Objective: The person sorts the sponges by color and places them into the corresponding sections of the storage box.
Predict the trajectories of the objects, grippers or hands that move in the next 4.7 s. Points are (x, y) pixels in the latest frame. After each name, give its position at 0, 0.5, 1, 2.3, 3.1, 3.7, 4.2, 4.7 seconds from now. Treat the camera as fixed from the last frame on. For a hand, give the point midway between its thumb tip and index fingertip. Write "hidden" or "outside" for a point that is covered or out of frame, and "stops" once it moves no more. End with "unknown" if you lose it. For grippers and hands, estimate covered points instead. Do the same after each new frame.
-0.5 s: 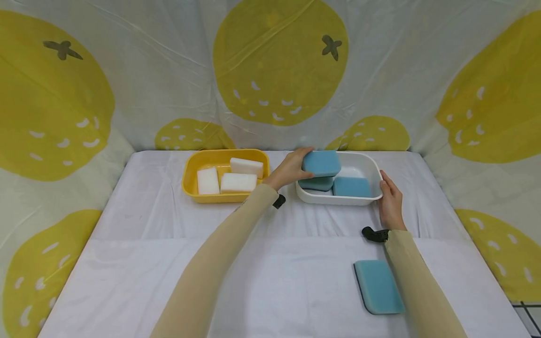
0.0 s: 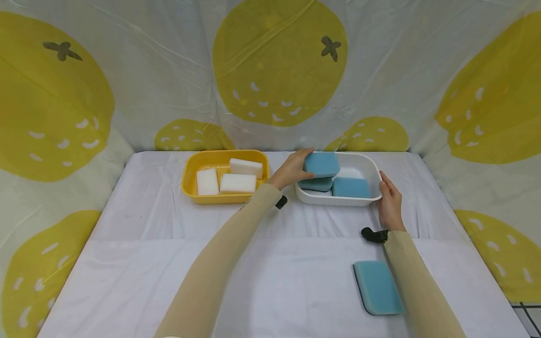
left hand: (321, 161) (317, 163) (312, 171) (307, 179) stops

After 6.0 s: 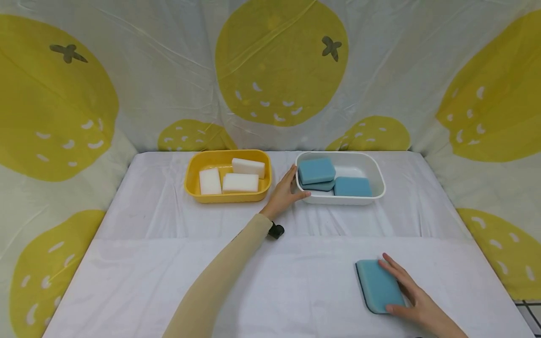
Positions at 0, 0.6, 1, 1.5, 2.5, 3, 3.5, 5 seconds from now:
blue sponge: (380, 286) (374, 276) (372, 271) (372, 269) (370, 261) (369, 242) (367, 207) (353, 176)
right hand: (388, 283) (381, 270) (381, 263) (383, 259) (382, 247) (384, 230) (382, 195) (371, 163)

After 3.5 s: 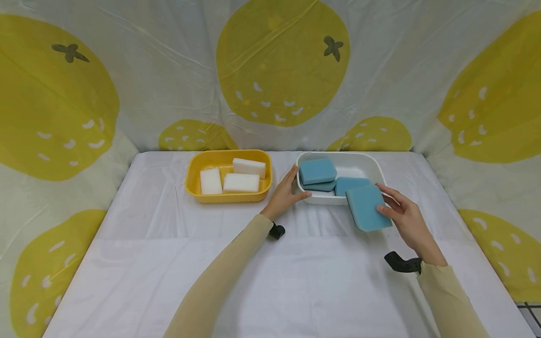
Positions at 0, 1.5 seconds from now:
blue sponge: (369, 207) (354, 177)
right hand: (383, 195) (372, 164)

